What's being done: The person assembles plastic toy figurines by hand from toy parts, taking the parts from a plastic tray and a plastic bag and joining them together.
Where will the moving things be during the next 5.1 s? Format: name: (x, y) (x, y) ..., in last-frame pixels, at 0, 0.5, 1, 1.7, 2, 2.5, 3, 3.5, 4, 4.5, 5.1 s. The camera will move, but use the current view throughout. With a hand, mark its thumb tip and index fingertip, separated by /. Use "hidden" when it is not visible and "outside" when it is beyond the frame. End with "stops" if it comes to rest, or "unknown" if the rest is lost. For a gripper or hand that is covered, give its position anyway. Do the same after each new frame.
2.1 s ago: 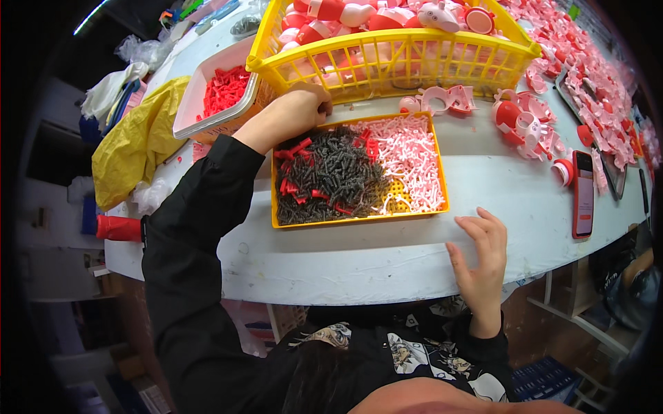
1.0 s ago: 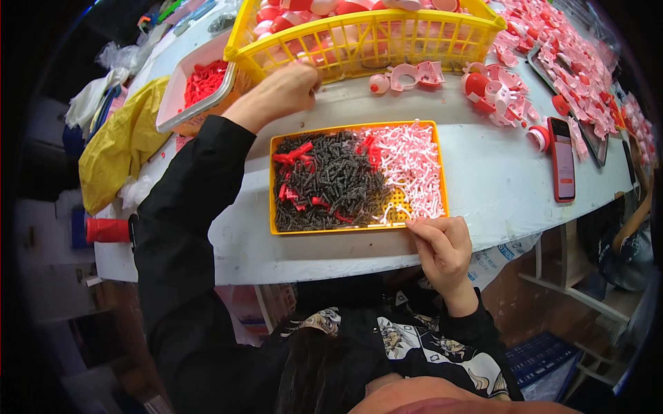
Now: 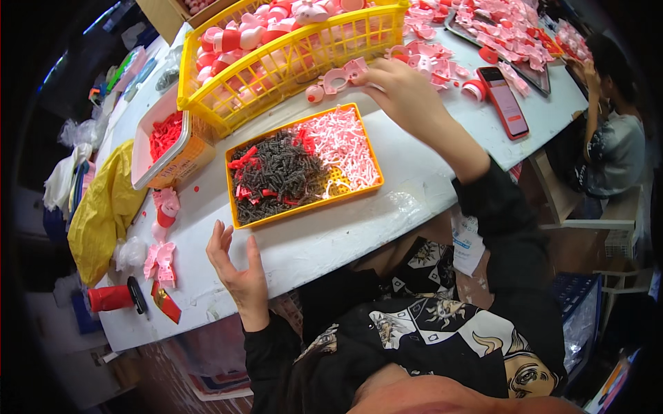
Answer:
pink and red pig toy shell half with face opening: (345, 77) (346, 55) (369, 206) (376, 196) (368, 205) (361, 209) (352, 208) (352, 209) (356, 232) (362, 229) (374, 214)
small red plastic insert: hidden hidden hidden hidden (245, 149) (246, 148) (264, 164) (341, 223) hidden hidden (377, 227)
left hand: (251, 239)/(217, 222) (243, 249)/(223, 234) (357, 246)/(345, 218) (231, 156)/(226, 151) (242, 159)/(232, 154) (246, 154)/(236, 146) (259, 173)/(257, 155) (319, 224)/(331, 208) (344, 266)/(359, 251) (352, 273)/(369, 252) (368, 224)/(380, 210)
right hand: (367, 87)/(361, 78) (353, 66)/(348, 55) (372, 234)/(372, 196) (396, 204)/(365, 192) (390, 213)/(363, 205) (384, 221)/(353, 213) (376, 213)/(344, 212) (379, 211)/(343, 211) (377, 235)/(343, 236) (382, 233)/(350, 237) (403, 212)/(367, 213)

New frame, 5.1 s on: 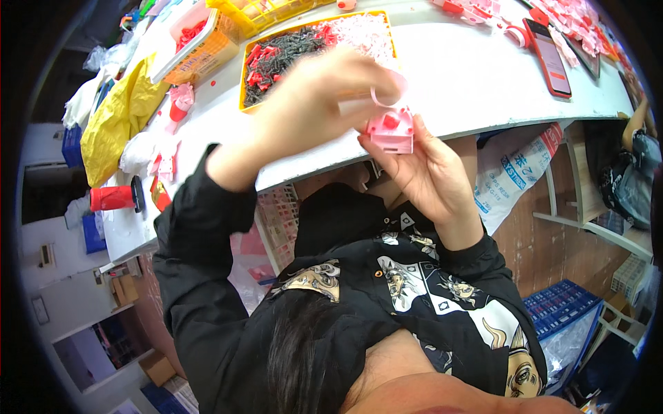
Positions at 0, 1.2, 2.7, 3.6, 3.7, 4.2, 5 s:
pink and red pig toy shell half with face opening: (391, 115) (381, 122) (345, 149) (343, 151) (343, 151) (342, 150) (321, 177)
round pink toy face with red stem: (346, 4) (214, 114) (189, 211) (188, 196) (190, 195) (197, 193) (274, 170)
small red plastic insert: (391, 122) (383, 134) (349, 162) (349, 164) (349, 165) (347, 163) (325, 187)
left hand: (378, 109)/(394, 93) (208, 126)/(206, 98) (188, 218)/(179, 205) (176, 211)/(178, 185) (183, 205)/(180, 183) (196, 200)/(179, 180) (266, 188)/(265, 153)
right hand: (422, 112)/(382, 104) (413, 129)/(371, 121) (374, 153)/(334, 150) unknown

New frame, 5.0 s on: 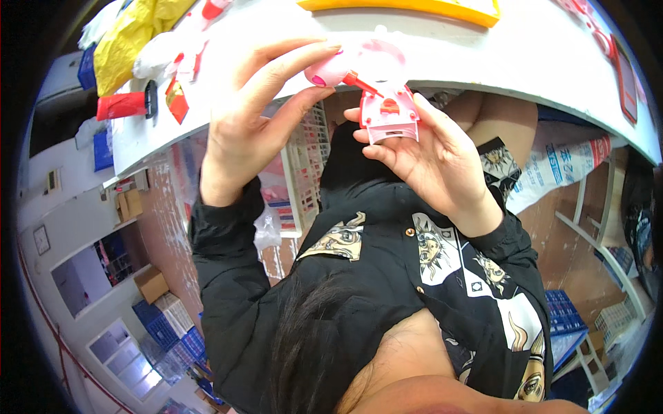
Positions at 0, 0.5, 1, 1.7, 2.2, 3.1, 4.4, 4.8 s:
pink and red pig toy shell half with face opening: (387, 93) (384, 117) (389, 114) (396, 89) (422, 62) (504, 49) (492, 46) (483, 44)
round pink toy face with red stem: (330, 70) (380, 94) (386, 82) (395, 57) (422, 36) (512, 27) (500, 25) (489, 21)
small red plastic insert: (390, 107) (385, 123) (391, 123) (396, 98) (437, 79) (503, 55) (491, 52) (480, 52)
tiny pink toy arm: hidden hidden hidden hidden hidden hidden outside (466, 28)
left hand: (313, 92)/(325, 44) (337, 103)/(386, 77) (341, 96)/(382, 71) (378, 111)/(380, 84) (405, 80)/(414, 66) outside outside (460, 25)/(461, 22)
right hand: (423, 93)/(368, 92) (420, 107)/(370, 104) (421, 104)/(374, 107) (430, 84)/(380, 77) (467, 76)/(416, 48) (537, 68)/(493, 39) (524, 65)/(484, 38) (520, 63)/(475, 34)

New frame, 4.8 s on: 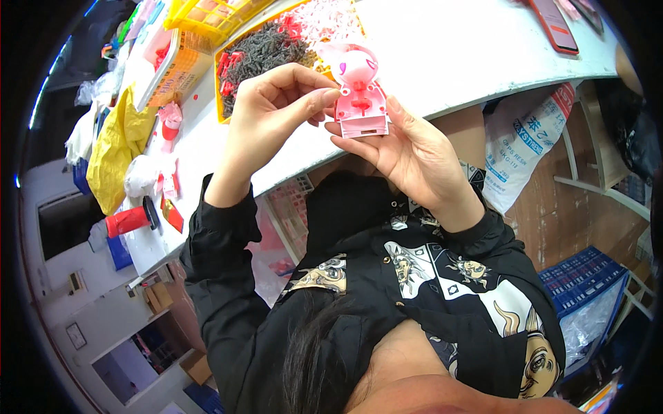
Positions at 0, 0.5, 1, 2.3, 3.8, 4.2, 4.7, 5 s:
pink and red pig toy shell half with face opening: (359, 95) (365, 106) hidden (332, 124) (328, 108) (324, 113) (334, 100) (337, 92)
round pink toy face with red stem: (355, 69) (360, 75) hidden (324, 91) (322, 78) (316, 81) (322, 77) (326, 77)
small red plastic insert: (360, 105) (366, 113) hidden (336, 130) (333, 115) (330, 119) (335, 114) (338, 110)
tiny pink toy arm: (338, 92) (333, 103) hidden hidden hidden (297, 121) hidden hidden
tiny pink toy arm: hidden hidden (322, 37) hidden (343, 99) (343, 98) (358, 97) (365, 97)
left hand: (329, 94)/(333, 88) (314, 65)/(318, 63) (321, 35)/(314, 30) (322, 126)/(332, 107) (321, 106)/(328, 87) (322, 107)/(328, 90) (331, 135)/(335, 91) (348, 139)/(335, 94)

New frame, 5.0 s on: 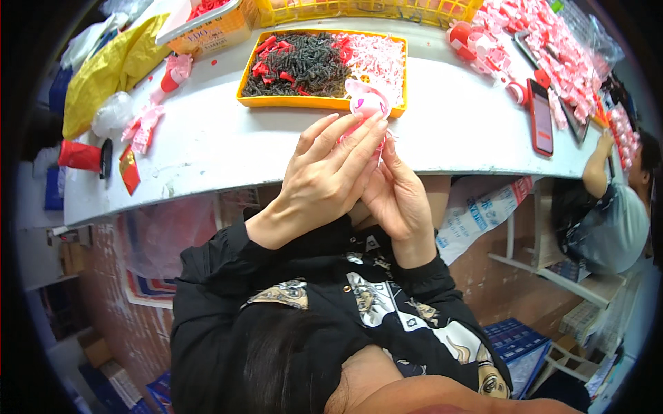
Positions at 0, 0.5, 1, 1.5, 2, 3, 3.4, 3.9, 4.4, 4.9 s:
pink and red pig toy shell half with face opening: (371, 122) (371, 128) (352, 137) (405, 130) (415, 115) (394, 106) (395, 106) (411, 110) (406, 113) (385, 101)
round pink toy face with red stem: (369, 106) (372, 100) (356, 108) (411, 108) (423, 92) (403, 86) (404, 86) (421, 89) (416, 91) (395, 80)
small red plastic insert: (365, 137) (368, 135) (353, 143) (403, 134) (414, 120) (392, 113) (394, 113) (409, 116) (404, 118) (383, 107)
tiny pink toy arm: hidden hidden hidden (380, 116) (379, 109) (375, 93) (376, 93) (392, 94) (386, 99) (367, 87)
tiny pink toy arm: (392, 137) (394, 128) (380, 132) (428, 130) (438, 116) (417, 110) (419, 110) (434, 114) (429, 117) (409, 104)
left hand: (364, 165)/(378, 123) (360, 145)/(391, 107) (351, 128)/(356, 116) (319, 37)/(323, 30) (352, 65)/(356, 56) (346, 79)/(353, 66) (347, 79)/(348, 74) (358, 81)/(360, 76) (357, 70)/(358, 65) (354, 90)/(358, 78)
right hand: (393, 140)/(365, 120) (400, 134)/(371, 116) (386, 139)/(350, 124) (433, 141)/(399, 119) (447, 126)/(411, 107) (421, 118)/(387, 100) (423, 118)/(389, 100) (436, 121)/(404, 103) (431, 124)/(400, 105) (411, 110)/(381, 92)

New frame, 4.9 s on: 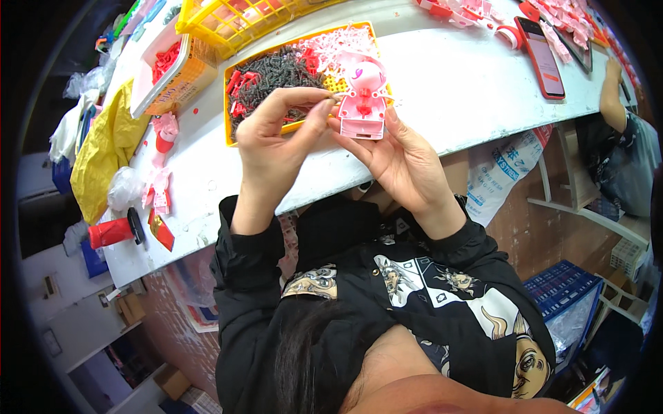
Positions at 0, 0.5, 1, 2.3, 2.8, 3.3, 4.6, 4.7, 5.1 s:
pink and red pig toy shell half with face opening: (364, 102) (354, 111) (353, 107) (285, 161) (259, 153) (258, 155) (298, 143) (297, 144) (310, 148)
pink and red pig toy shell half: (163, 147) (163, 147) (159, 147) (205, 181) (216, 164) (225, 161) (266, 144) (263, 146) (276, 147)
round pink toy face with red stem: (366, 77) (349, 82) (349, 81) (284, 138) (252, 141) hidden hidden hidden hidden
small red plastic insert: (364, 110) (359, 113) (354, 116) (286, 172) (275, 167) (276, 165) (319, 154) (320, 157) (331, 165)
tiny pink toy arm: (340, 95) (332, 101) (324, 107) (262, 162) hidden hidden hidden hidden hidden
tiny pink toy arm: (390, 97) (386, 100) (383, 103) (308, 157) (260, 179) (254, 182) (288, 166) (287, 169) (300, 177)
left hand: (326, 108)/(325, 95) (337, 119)/(338, 108) (159, 151)/(147, 141) (217, 179)/(195, 171) (233, 211)/(201, 171) (243, 207)/(209, 164) (273, 184)/(250, 144) (272, 185)/(247, 146) (289, 199)/(254, 152)
right hand: (393, 104)/(357, 93) (377, 112)/(345, 101) (384, 110)/(346, 99) (307, 167)/(274, 162) (261, 201)/(252, 151) (258, 199)/(251, 150) (294, 187)/(297, 131) (295, 191)/(298, 133) (303, 200)/(307, 134)

